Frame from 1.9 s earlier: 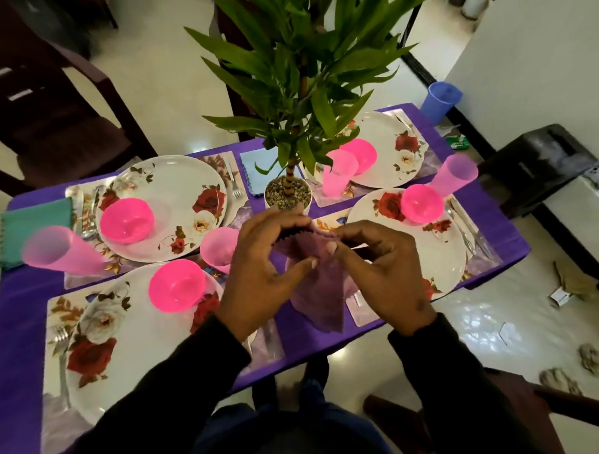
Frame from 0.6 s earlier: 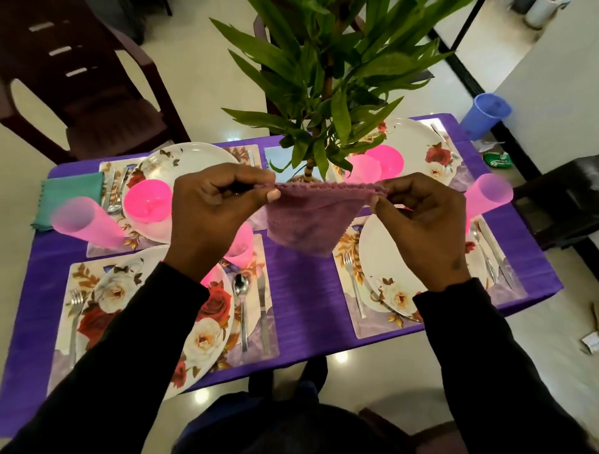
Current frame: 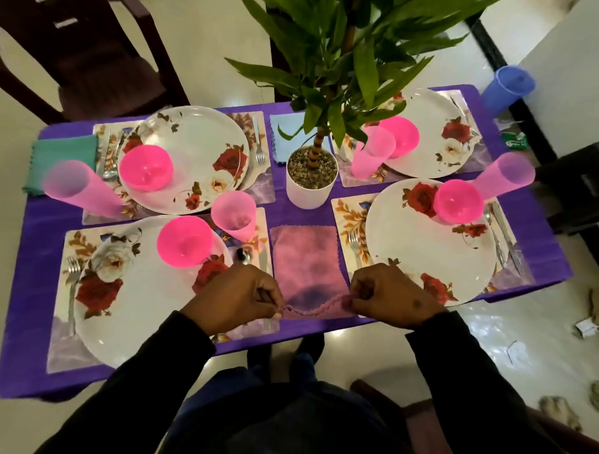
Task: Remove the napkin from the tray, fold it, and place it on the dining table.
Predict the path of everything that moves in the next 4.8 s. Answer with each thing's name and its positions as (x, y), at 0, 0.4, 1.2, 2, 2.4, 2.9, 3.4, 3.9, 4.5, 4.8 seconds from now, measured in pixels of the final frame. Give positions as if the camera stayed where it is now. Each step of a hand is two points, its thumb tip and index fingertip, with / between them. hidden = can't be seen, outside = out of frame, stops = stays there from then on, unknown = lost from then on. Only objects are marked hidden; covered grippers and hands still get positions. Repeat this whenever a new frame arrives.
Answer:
pink cloth napkin: (309, 270) (305, 261) (305, 260) (308, 261) (305, 267) (305, 273) (306, 270) (310, 234) (310, 263) (309, 264)
left hand: (275, 311)/(281, 309) (278, 249)/(275, 250) (288, 231)/(272, 225) (287, 269)/(280, 273) (285, 268)/(276, 291) (288, 301)/(281, 304) (294, 290)/(292, 293) (280, 232)/(282, 237) (289, 289)/(278, 291) (288, 281)/(277, 295)
right hand: (339, 302)/(353, 301) (342, 250)/(345, 253) (327, 229)/(332, 225) (338, 264)/(337, 263) (330, 257)/(335, 262) (335, 291)/(342, 295) (331, 282)/(335, 281) (348, 221)/(347, 220) (335, 277)/(342, 270) (335, 275)/(345, 268)

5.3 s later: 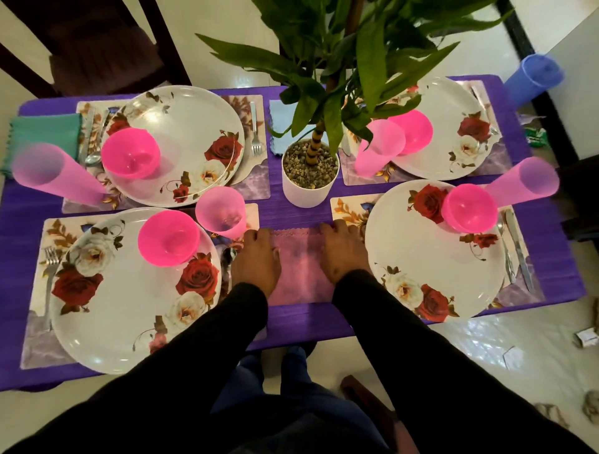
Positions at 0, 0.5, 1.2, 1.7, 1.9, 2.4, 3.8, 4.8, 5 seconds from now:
left hand: (276, 249)/(268, 233) (277, 243)/(267, 229) (322, 226)/(323, 231) (361, 243)/(368, 248) (394, 236)/(398, 241) (484, 231)/(498, 233) outside outside outside
right hand: (321, 247)/(323, 225) (315, 244)/(321, 224) (325, 230)/(331, 233) (366, 243)/(369, 240) (399, 229)/(397, 230) (494, 223)/(486, 231) outside outside outside

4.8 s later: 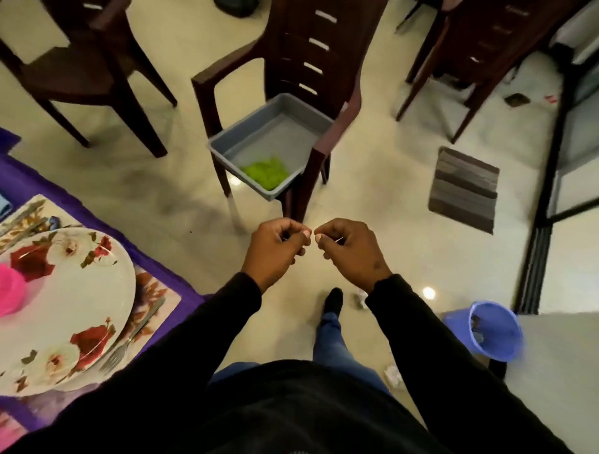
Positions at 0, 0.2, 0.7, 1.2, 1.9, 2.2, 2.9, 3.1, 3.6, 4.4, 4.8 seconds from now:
green cloth napkin: (266, 172) (266, 172) (266, 172) (266, 172) (261, 132) (256, 96) (240, 136) (229, 168) (198, 340) outside outside
left hand: (305, 232)/(310, 237) (305, 195)/(308, 198) (284, 154)/(284, 150) (269, 150)/(264, 165) (277, 138)/(268, 141) (265, 104)/(258, 101) (208, 114)/(209, 120) (180, 155)/(183, 157) (112, 394)/(138, 389) outside outside
right hand: (318, 236)/(313, 237) (322, 193)/(322, 195) (282, 144)/(282, 146) (268, 145)/(277, 149) (266, 136)/(265, 133) (258, 98)/(258, 100) (208, 107)/(208, 117) (205, 156)/(184, 161) (179, 374)/(154, 388) outside outside

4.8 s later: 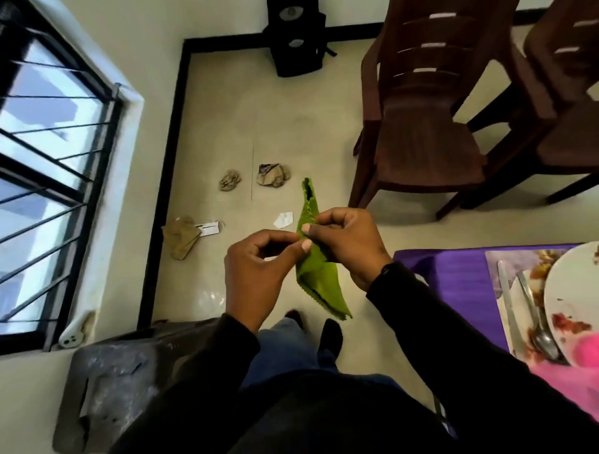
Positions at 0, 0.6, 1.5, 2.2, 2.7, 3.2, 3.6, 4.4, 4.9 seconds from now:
green cloth napkin: (316, 257) (379, 103) (532, 114) outside outside outside outside outside outside
left hand: (305, 243)/(298, 238) (369, 113)/(369, 109) (534, 100)/(537, 100) outside outside outside outside outside outside
right hand: (303, 229)/(311, 232) (382, 98)/(385, 110) (560, 121)/(557, 123) outside outside outside outside outside (570, 289)/(592, 294)

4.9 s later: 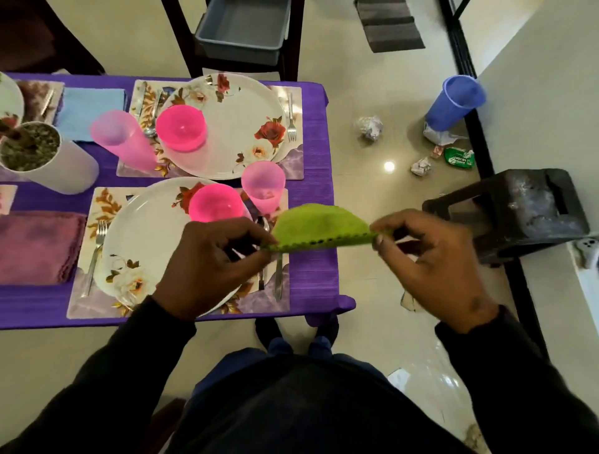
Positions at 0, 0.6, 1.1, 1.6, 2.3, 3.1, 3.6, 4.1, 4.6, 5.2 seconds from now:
green cloth napkin: (320, 229) (309, 260) (309, 254) (310, 253) (310, 253) (320, 255) (315, 255) (313, 257) (308, 256) (312, 252)
metal spoon: (263, 267) (263, 267) (263, 267) (263, 267) (263, 267) (263, 267) (262, 236) stops
left hand: (273, 254)/(273, 240) (272, 277)/(272, 273) (281, 223)/(277, 224) (284, 220)/(279, 222) (286, 238)/(274, 228) (288, 246)/(285, 246) (265, 252)/(263, 247) (259, 253)/(260, 245) (260, 250)/(258, 253) (264, 243)/(256, 251)
right hand: (380, 235)/(373, 229) (347, 276)/(342, 276) (342, 230)/(340, 229) (339, 222)/(339, 223) (323, 237)/(344, 225) (331, 248)/(338, 238) (327, 247)/(321, 241) (329, 250)/(323, 246) (321, 248)/(316, 244) (326, 246)/(323, 240)

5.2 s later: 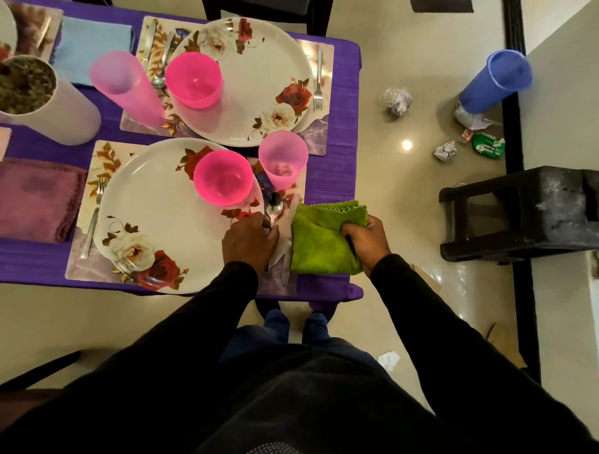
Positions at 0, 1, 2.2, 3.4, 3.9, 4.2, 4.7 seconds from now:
metal table knife: (286, 257) (289, 245) (287, 225) (289, 201) stops
left hand: (275, 223)/(266, 229) (289, 232)/(281, 230) (294, 230)/(283, 240) (296, 232)/(285, 238) (300, 231)/(285, 231) (293, 231)/(286, 224) (292, 234)/(287, 208)
right hand: (342, 233)/(340, 226) (338, 232)/(340, 218) (342, 228)/(352, 220) (358, 241)/(359, 234) (353, 239)/(363, 225) (350, 237)/(357, 215) (352, 242)/(355, 217)

